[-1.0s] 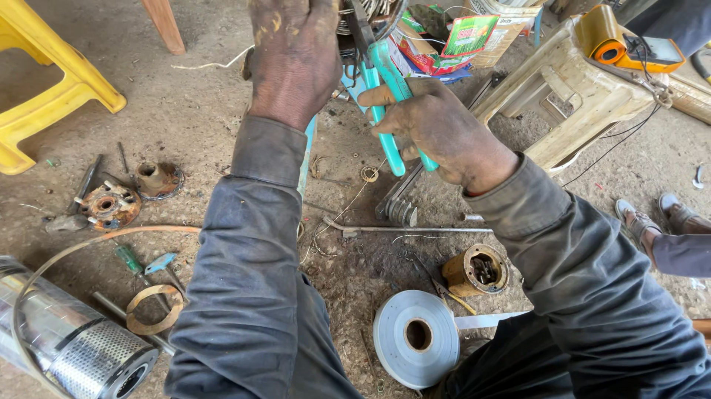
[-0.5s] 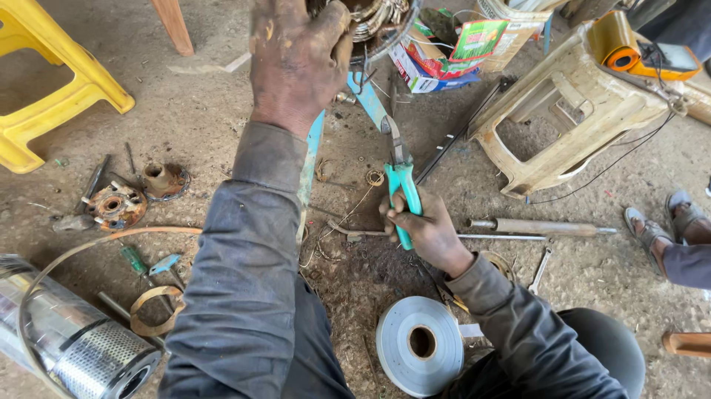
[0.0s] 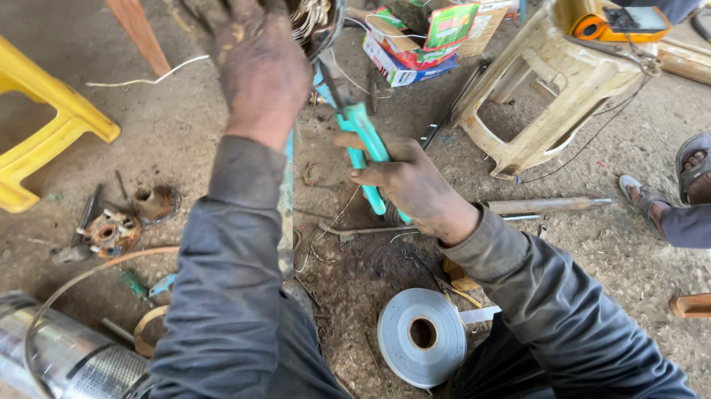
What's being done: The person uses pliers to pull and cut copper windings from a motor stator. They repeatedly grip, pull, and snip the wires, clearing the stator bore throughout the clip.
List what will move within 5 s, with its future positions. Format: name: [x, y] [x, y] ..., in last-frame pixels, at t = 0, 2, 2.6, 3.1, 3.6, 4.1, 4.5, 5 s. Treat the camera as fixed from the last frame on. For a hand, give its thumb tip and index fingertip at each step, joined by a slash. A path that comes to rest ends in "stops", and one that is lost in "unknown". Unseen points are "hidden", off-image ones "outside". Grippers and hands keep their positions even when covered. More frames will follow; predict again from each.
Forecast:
teal-handled cutting pliers: [358, 127] [318, 90] [329, 104] [362, 219] [386, 304] [385, 311] [372, 297] [373, 280]
motor stator with copper windings: [287, 18] [302, 40] [305, 41] [280, 44] [251, 23] [256, 20] [265, 34] [276, 42]
left hand: [282, 41]/outside [256, 48]/[270, 12] [286, 57]/[274, 43] [285, 47]/[260, 41] [290, 49]/[281, 42] [325, 9]/[316, 25] [280, 56]/[160, 3] [241, 32]/[199, 8]
right hand: [360, 173]/[342, 142] [309, 128]/[316, 135] [321, 141]/[336, 159] [357, 245]/[368, 244] [395, 327]/[394, 306] [398, 336]/[395, 312] [381, 321]/[380, 301] [372, 308]/[377, 298]

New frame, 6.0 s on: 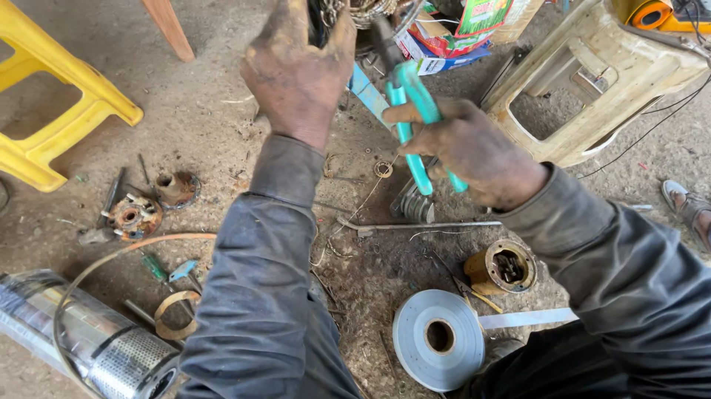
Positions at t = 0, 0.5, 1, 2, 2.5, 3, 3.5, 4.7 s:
teal-handled cutting pliers: [410, 94] [396, 86] [409, 74] [392, 77] [387, 74] [387, 80] [396, 81] [403, 84]
motor stator with copper windings: [358, 11] outside [371, 9] [361, 19] [358, 23] [354, 28] [350, 35] [350, 35]
left hand: [339, 19]/outside [350, 11]/outside [351, 14]/outside [345, 22]/[303, 0] [438, 119]/[398, 141] [418, 123]/[410, 121] [407, 107]/[367, 100] [395, 103]/[378, 104]
right hand: [412, 153]/[394, 145] [398, 145]/[383, 139] [415, 127]/[414, 127] [382, 104]/[377, 123] [366, 96]/[364, 117] [365, 93]/[361, 111] [394, 117]/[384, 121] [415, 133]/[394, 117]

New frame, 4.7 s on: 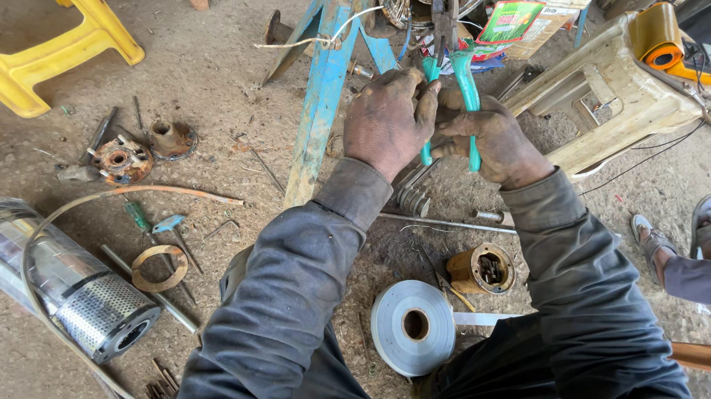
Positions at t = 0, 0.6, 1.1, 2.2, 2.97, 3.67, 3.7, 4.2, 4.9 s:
teal-handled cutting pliers: [447, 72] [448, 70] [442, 199] [426, 254] [440, 69] [474, 172] [475, 187] [466, 218] [471, 228]
motor stator with copper windings: [420, 9] [420, 9] outside [369, 10] outside outside outside outside outside
left hand: [438, 88]/[419, 87] [440, 89]/[424, 83] [427, 18]/outside [367, 12]/[356, 3] [388, 10]/outside [413, 13]/outside [406, 16]/outside outside [408, 47]/[380, 18]
right hand: [448, 122]/[427, 103] [448, 122]/[434, 103] [430, 226]/[428, 219] [432, 285]/[431, 257] [443, 124]/[416, 101] [462, 226]/[473, 210] [463, 235]/[473, 220] [462, 267]/[464, 256] [467, 276]/[470, 267]

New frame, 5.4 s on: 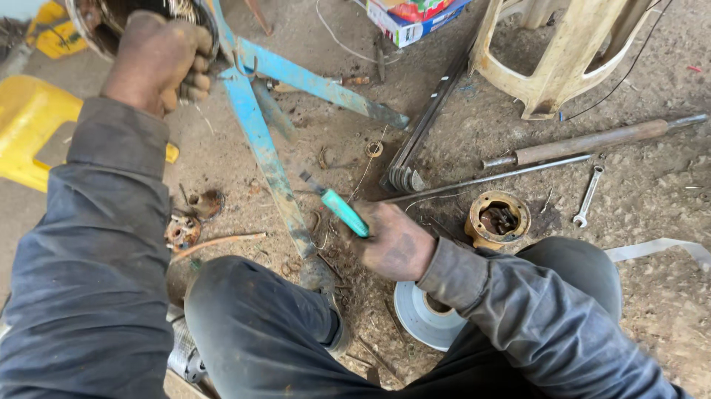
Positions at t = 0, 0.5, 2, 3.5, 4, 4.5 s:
teal-handled cutting pliers: [337, 204] [337, 203] [231, 81] [225, 50] [260, 66] [254, 74]
motor stator with copper windings: [150, 20] [146, 19] [124, 53] stops
left hand: [203, 36]/[211, 51] outside/[210, 21] [264, 158]/[286, 152] [276, 111]/[297, 121] [275, 106]/[303, 103] [288, 108]/[301, 113]
right hand: [350, 239]/[348, 235] [352, 242]/[341, 223] [261, 107]/[264, 125] [237, 78]/[236, 79] [274, 110]/[276, 116] [257, 95]/[262, 105]

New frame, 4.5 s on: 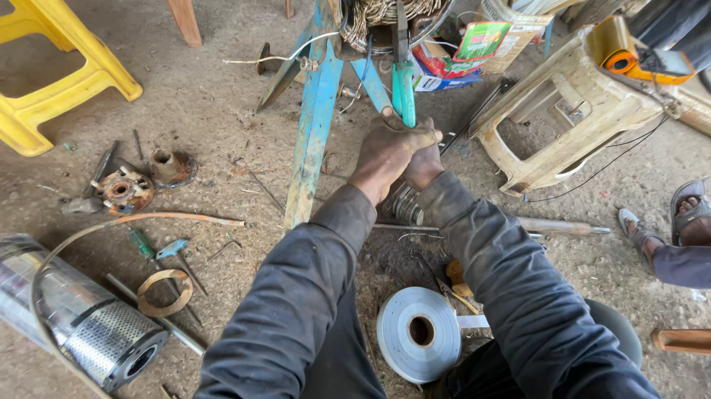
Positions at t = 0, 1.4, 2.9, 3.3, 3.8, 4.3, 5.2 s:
teal-handled cutting pliers: [402, 80] [417, 87] [407, 87] [408, 88] [412, 98] [447, 111] [437, 80]
left hand: [437, 128]/[428, 134] [436, 103]/[424, 114] [433, 113]/[398, 125] [433, 112]/[398, 122] [444, 120]/[405, 115] [405, 86]/[396, 18] [383, 101]/[395, 28]
right hand: [390, 98]/[376, 107] [422, 136]/[413, 134] [431, 83]/[384, 88] [415, 81]/[376, 89] [397, 119]/[395, 103] [454, 156]/[432, 142] [438, 122]/[422, 107]

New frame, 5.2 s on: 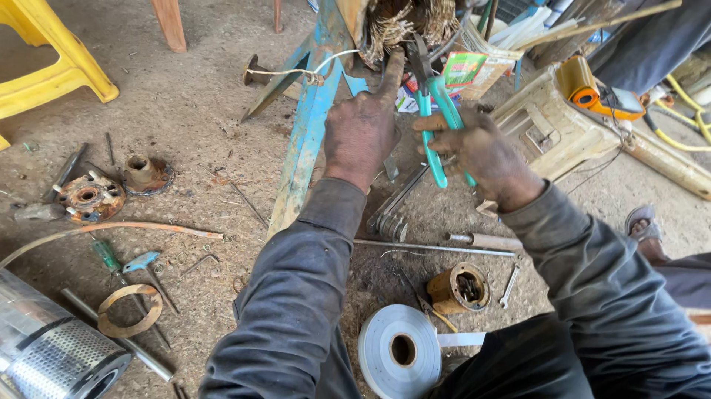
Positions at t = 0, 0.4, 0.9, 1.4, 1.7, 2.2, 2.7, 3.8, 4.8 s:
teal-handled cutting pliers: [434, 102] [430, 97] [431, 92] [426, 238] [419, 275] [432, 273] [417, 283] [423, 287] [401, 62]
motor stator with copper windings: [411, 22] [411, 22] [411, 22] [424, 21] [412, 51] [405, 54] [380, 71] [380, 40] [380, 40]
left hand: [379, 119]/[395, 52] [388, 115]/[395, 50] [380, 113]/[395, 48] [394, 109]/[397, 32] [364, 94]/[369, 47] [386, 101]/[344, 25] [376, 81]/[382, 47] [367, 89]/[321, 36] [337, 80]/[340, 61]
right hand: [435, 141]/[419, 127] [434, 141]/[416, 120] [432, 132]/[424, 120] [417, 260]/[427, 250] [421, 304]/[435, 295] [437, 306]/[417, 295] [430, 316]/[409, 305] [432, 315]/[410, 297] [406, 131]/[376, 74]

